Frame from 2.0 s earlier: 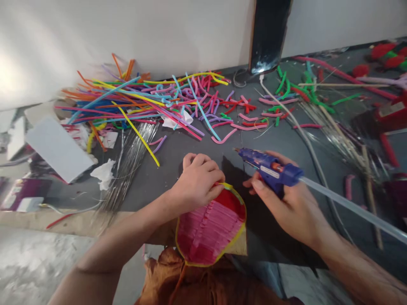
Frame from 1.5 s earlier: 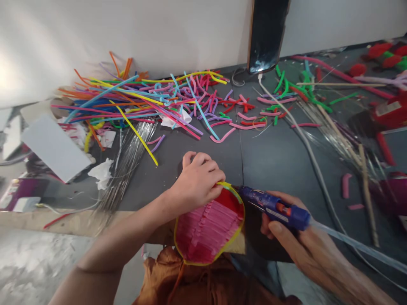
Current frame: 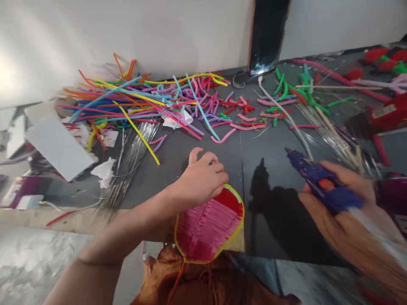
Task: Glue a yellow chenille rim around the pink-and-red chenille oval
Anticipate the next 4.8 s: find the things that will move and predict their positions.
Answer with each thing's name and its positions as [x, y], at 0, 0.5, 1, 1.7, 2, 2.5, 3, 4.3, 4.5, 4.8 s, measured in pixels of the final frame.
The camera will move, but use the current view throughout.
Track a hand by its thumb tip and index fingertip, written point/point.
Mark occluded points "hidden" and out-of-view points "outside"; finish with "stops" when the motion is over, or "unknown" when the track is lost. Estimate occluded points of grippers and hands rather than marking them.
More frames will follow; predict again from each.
pink-and-red chenille oval with yellow rim: [209, 224] [209, 223] [209, 223] [206, 224] [196, 236] [176, 280] [176, 264] [179, 250] [181, 248] [182, 255]
blue hot glue gun: [282, 187] [291, 167] [289, 166] [291, 170] stops
left hand: [224, 182]/[220, 185] [226, 184]/[224, 186] [225, 184]/[229, 182] [219, 182]/[218, 188] [212, 193]/[216, 199] [191, 245]/[197, 239] [187, 229]/[190, 232] [189, 220]/[197, 212] [187, 222]/[195, 212] [199, 227]/[199, 215]

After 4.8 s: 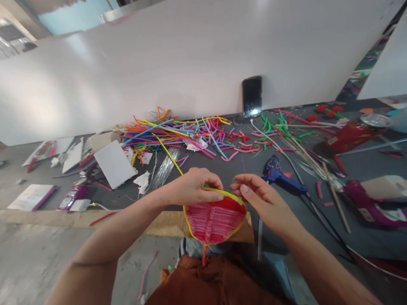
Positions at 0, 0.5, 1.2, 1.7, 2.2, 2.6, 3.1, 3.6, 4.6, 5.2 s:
pink-and-red chenille oval with yellow rim: [213, 217] [216, 217] [214, 218] [213, 216] [214, 216] [217, 217] [216, 216] [218, 214] [218, 212] [237, 216]
left hand: [223, 197]/[222, 196] [223, 204]/[227, 191] [221, 198]/[222, 193] [220, 194]/[220, 194] [221, 194]/[223, 193] [228, 192]/[226, 195] [221, 192]/[220, 194] [222, 192]/[221, 195] [198, 223]/[181, 190] [219, 249]/[215, 239]
right hand: [241, 185]/[235, 181] [243, 176]/[244, 167] [230, 197]/[226, 189] [227, 192]/[222, 195] [231, 201]/[225, 199] [231, 199]/[227, 201] [235, 196]/[226, 195] [238, 188]/[232, 185] [238, 210]/[242, 187] [275, 205]/[263, 188]

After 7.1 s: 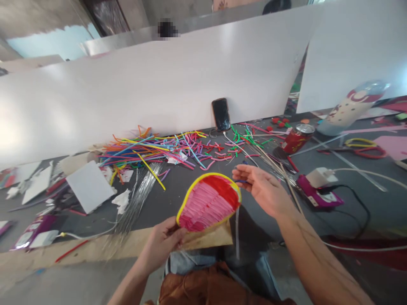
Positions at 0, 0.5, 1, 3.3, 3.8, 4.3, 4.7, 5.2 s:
pink-and-red chenille oval with yellow rim: [209, 202] [184, 205] [186, 209] [173, 182] [174, 182] [163, 180] [176, 185] [198, 186]
blue hot glue gun: [247, 177] [247, 177] [247, 177] [247, 177] [247, 177] [247, 177] [243, 175] [259, 167]
left hand: [187, 227]/[186, 232] [157, 228]/[164, 222] [159, 235]/[164, 222] [172, 215]/[169, 210] [172, 212]/[170, 209] [165, 210]/[162, 206] [175, 216]/[174, 212] [198, 217]/[196, 213]
right hand: [249, 170]/[236, 168] [260, 177]/[264, 181] [225, 186]/[225, 189] [301, 182]/[297, 175] unknown

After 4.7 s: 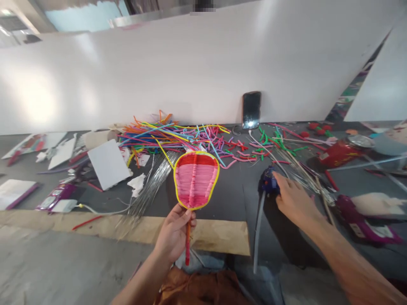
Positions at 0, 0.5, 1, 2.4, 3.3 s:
pink-and-red chenille oval with yellow rim: [196, 180] [221, 185] [227, 196] [233, 206] [234, 204]
blue hot glue gun: [269, 182] [289, 178] stops
left hand: [193, 212]/[191, 208] [218, 220]/[215, 213] [219, 174]/[219, 158] [241, 183]/[239, 184] [239, 177]/[236, 183]
right hand: [282, 193]/[271, 172] [258, 172]/[248, 163] [240, 184]/[231, 174] [244, 172]/[245, 184] [248, 176]/[239, 176]

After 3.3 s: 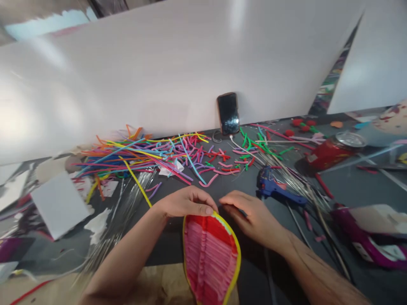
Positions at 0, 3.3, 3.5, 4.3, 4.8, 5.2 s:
pink-and-red chenille oval with yellow rim: [211, 257] outside outside outside outside outside
scissors with red and yellow handles: hidden [265, 261] [232, 261] [237, 250] [236, 252] [258, 234]
left hand: [216, 214]/[216, 217] [155, 271]/[173, 257] [148, 277]/[169, 260] [162, 282]/[179, 264] [164, 276]/[179, 261] [152, 268]/[168, 241]
right hand: [228, 207]/[218, 207] [239, 287]/[229, 253] [216, 276]/[204, 255] [231, 259]/[211, 242] [228, 258]/[213, 244] [239, 251]/[237, 223]

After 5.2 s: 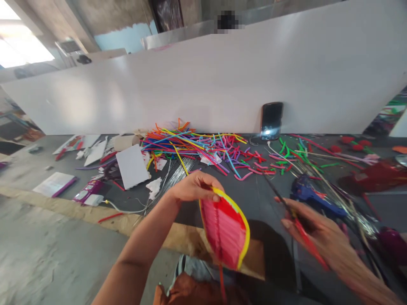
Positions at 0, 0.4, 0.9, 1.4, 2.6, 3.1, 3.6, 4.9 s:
pink-and-red chenille oval with yellow rim: [224, 228] [191, 162] [217, 223] [216, 223] [215, 230] [205, 217] [196, 212] [204, 191]
scissors with red and yellow handles: [293, 216] [294, 264] outside outside [265, 304] [275, 290] [253, 251] hidden
left hand: [221, 202]/[222, 197] [174, 168]/[174, 157] [219, 267]/[219, 250] [210, 261]/[214, 246] [200, 258]/[210, 257] [183, 227]/[192, 230] [173, 217]/[182, 221] [175, 178]/[175, 176]

